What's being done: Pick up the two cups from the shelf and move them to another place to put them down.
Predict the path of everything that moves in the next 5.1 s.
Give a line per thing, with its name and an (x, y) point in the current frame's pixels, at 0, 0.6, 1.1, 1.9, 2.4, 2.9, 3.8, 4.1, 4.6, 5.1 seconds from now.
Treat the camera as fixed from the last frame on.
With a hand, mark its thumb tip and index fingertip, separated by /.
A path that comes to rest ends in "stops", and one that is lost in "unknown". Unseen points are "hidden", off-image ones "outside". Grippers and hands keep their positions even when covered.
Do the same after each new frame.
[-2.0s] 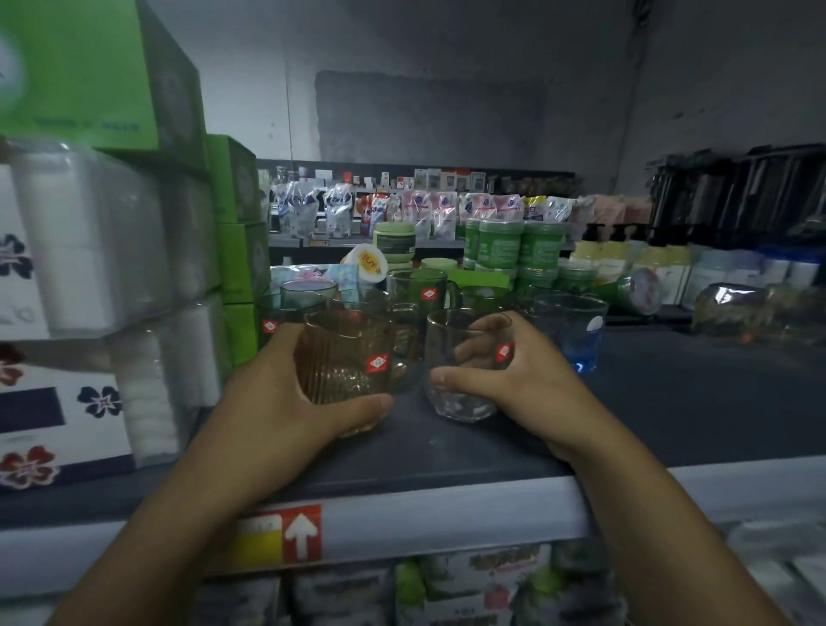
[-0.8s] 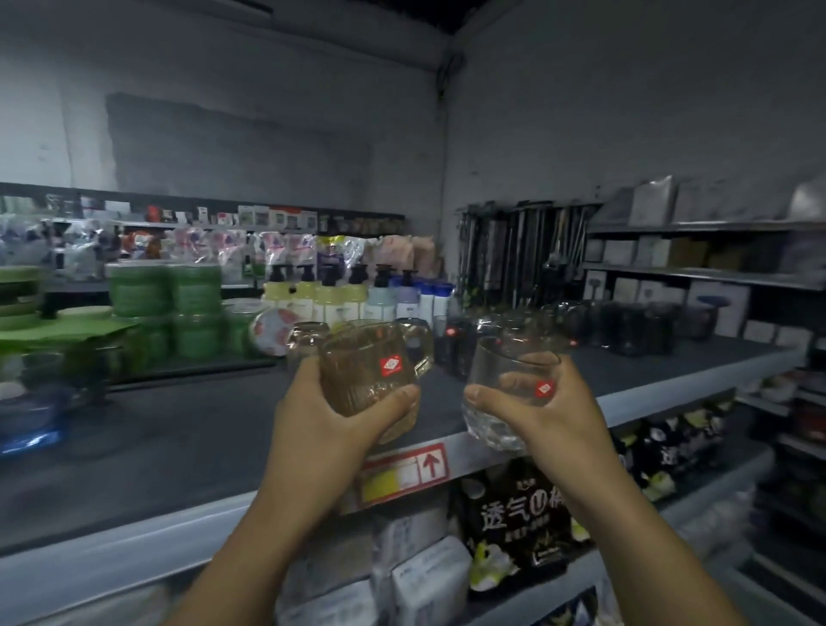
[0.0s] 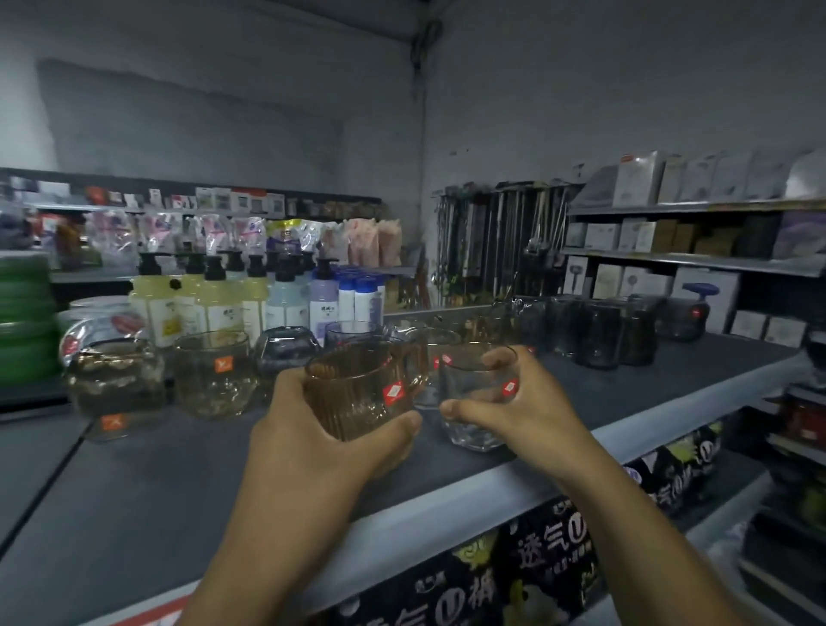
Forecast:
ribbed amber glass mug: (357, 400) (390, 399) (395, 400) (584, 344) (619, 345) (509, 357) (488, 357) (485, 357) (530, 356) hidden
clear glass tumbler: (478, 395) (481, 397) (484, 396) (543, 388) (592, 381) (592, 381) (527, 388) (514, 390) (487, 395) hidden
left hand: (418, 426)/(354, 378) (441, 410)/(363, 364) (446, 405)/(373, 365) (639, 355)/(573, 308) (644, 335)/(631, 325) (516, 352)/(482, 342) (524, 401)/(479, 344) (526, 399)/(483, 342) (437, 392)/(421, 368) outside
right hand: (437, 412)/(475, 362) (466, 409)/(472, 367) (480, 406)/(472, 353) (601, 406)/(596, 315) (601, 379)/(583, 316) (499, 372)/(509, 334) (482, 383)/(491, 361) (480, 383)/(489, 363) (528, 348)/(528, 346) outside/(11, 514)

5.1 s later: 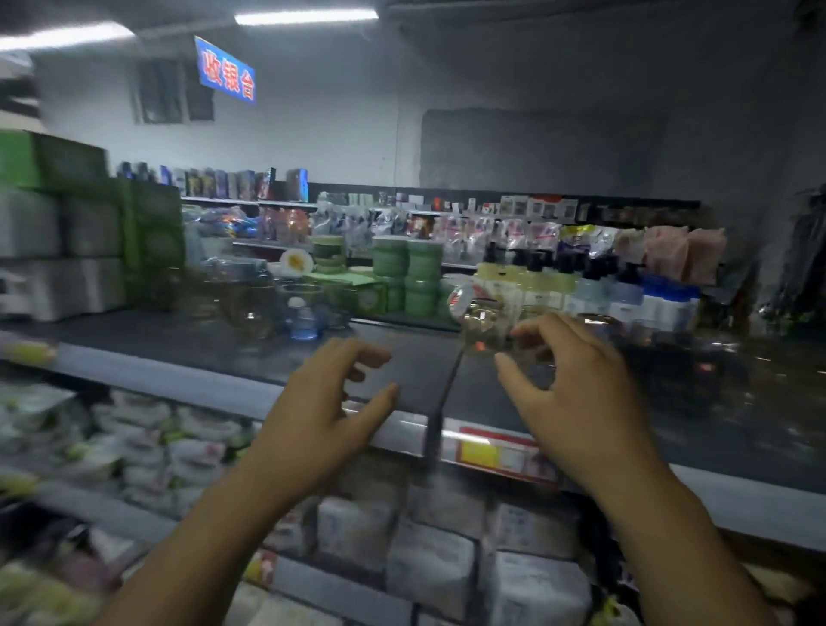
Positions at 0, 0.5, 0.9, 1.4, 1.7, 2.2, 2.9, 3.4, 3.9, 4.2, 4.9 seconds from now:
smoky gray glass cup: hidden hidden (143, 283) (143, 283) (143, 283) (143, 283) (132, 293) (120, 297) (110, 273) (223, 320) (584, 340)
amber glass mug with crown sticker: hidden (201, 297) (201, 297) (201, 297) (201, 297) (201, 297) (183, 306) (189, 310) (223, 311) (328, 396) (711, 421)
left hand: (397, 386)/(391, 361) (93, 341)/(100, 323) (47, 302)/(48, 288) (138, 292)/(142, 272) (126, 282)/(137, 272) (119, 285)/(121, 261) (131, 296)/(123, 251) (105, 310)/(129, 288) (92, 288)/(133, 267) (202, 345)/(244, 315) (609, 370)/(581, 347)
right hand: (497, 358)/(510, 348) (148, 327)/(162, 314) (87, 290)/(100, 280) (150, 288)/(162, 277) (177, 288)/(198, 277) (186, 293)/(198, 291) (173, 281)/(166, 298) (187, 283)/(169, 295) (219, 285)/(194, 314) (356, 378)/(310, 447) (800, 415)/(814, 470)

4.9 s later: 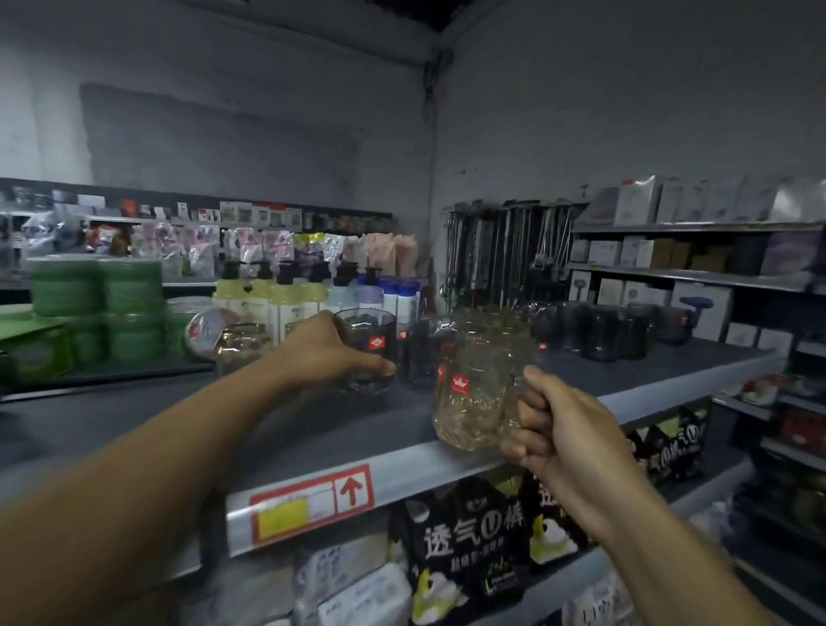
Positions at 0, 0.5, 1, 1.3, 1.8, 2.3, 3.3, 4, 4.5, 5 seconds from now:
smoky gray glass cup: (366, 348) (379, 359) (381, 351) (382, 355) (391, 356) (400, 358) stops
amber glass mug with crown sticker: (476, 392) (458, 372) (454, 375) (455, 372) (510, 362) (614, 352) (556, 346) (549, 347) (547, 344) (541, 345)
left hand: (395, 372)/(364, 356) (394, 378)/(384, 356) (411, 368)/(366, 337) (408, 359)/(362, 326) (546, 378)/(506, 329) (671, 368)/(620, 332) (570, 353)/(554, 331) (528, 358)/(519, 325) (530, 359)/(523, 326) (537, 360)/(527, 322)
right hand: (523, 371)/(543, 408) (491, 347)/(520, 371) (484, 347)/(508, 370) (488, 344)/(510, 370) (533, 328)/(562, 351) (629, 317)/(618, 327) (561, 347)/(549, 319) (553, 354)/(554, 328) stops

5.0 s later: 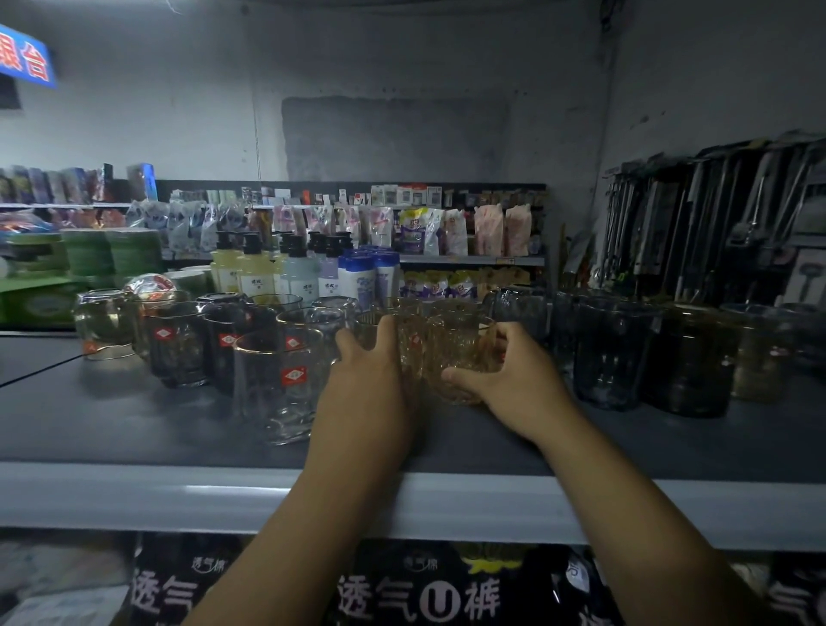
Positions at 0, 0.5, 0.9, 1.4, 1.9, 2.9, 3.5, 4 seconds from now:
left hand: (405, 381)/(392, 317) (415, 372)/(403, 335) (2, 451)/(16, 419) outside outside outside outside outside
right hand: (448, 372)/(483, 330) (449, 378)/(485, 339) (257, 393)/(305, 338) outside outside outside outside outside

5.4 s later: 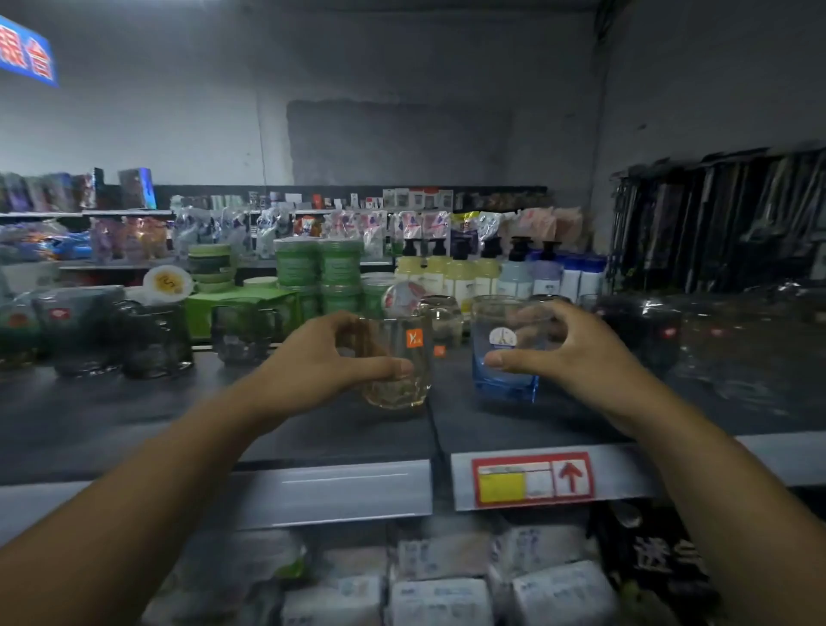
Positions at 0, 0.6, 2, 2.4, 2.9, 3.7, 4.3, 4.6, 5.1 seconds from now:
amber glass cup with orange sticker: (395, 361) (485, 349) (510, 345) stops
blue glass tumbler: (508, 345) (565, 376) (563, 387) (614, 363) outside outside outside outside outside
left hand: (415, 371)/(386, 349) (503, 361)/(505, 339) (503, 344)/(491, 326) (566, 317)/(565, 330) outside outside outside outside outside
right hand: (486, 361)/(509, 319) (566, 394)/(561, 346) (558, 398)/(560, 349) (603, 375)/(619, 328) outside outside outside outside outside

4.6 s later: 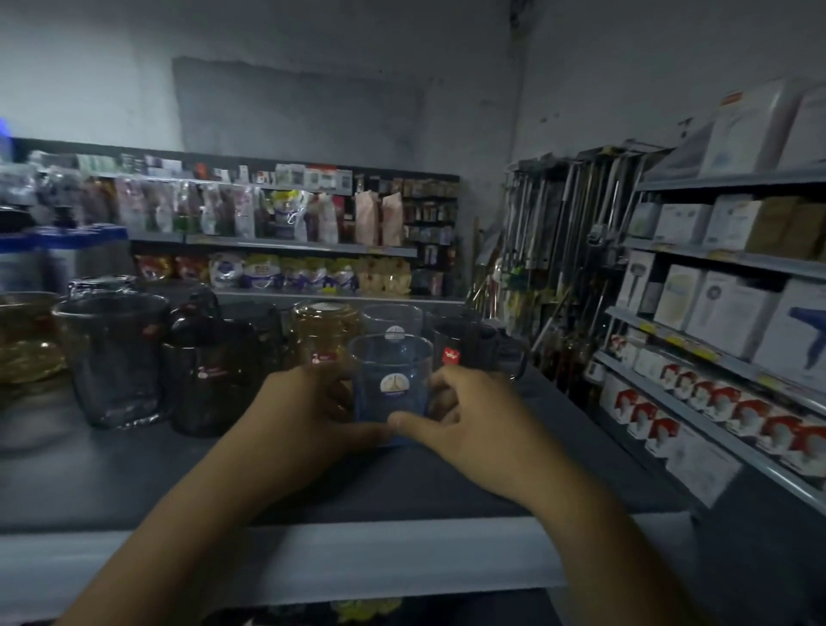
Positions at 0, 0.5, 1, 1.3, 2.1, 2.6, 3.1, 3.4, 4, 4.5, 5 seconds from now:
blue glass tumbler: (391, 387) (394, 376) (396, 368) (395, 369) (395, 369) hidden hidden hidden hidden hidden hidden
left hand: (399, 437)/(381, 396) (382, 425)/(376, 380) (388, 424)/(385, 380) (387, 424)/(374, 377) outside unknown
right hand: (388, 416)/(415, 405) (397, 405)/(428, 417) (409, 385)/(429, 405) (408, 393)/(446, 418) outside/(28, 427) unknown

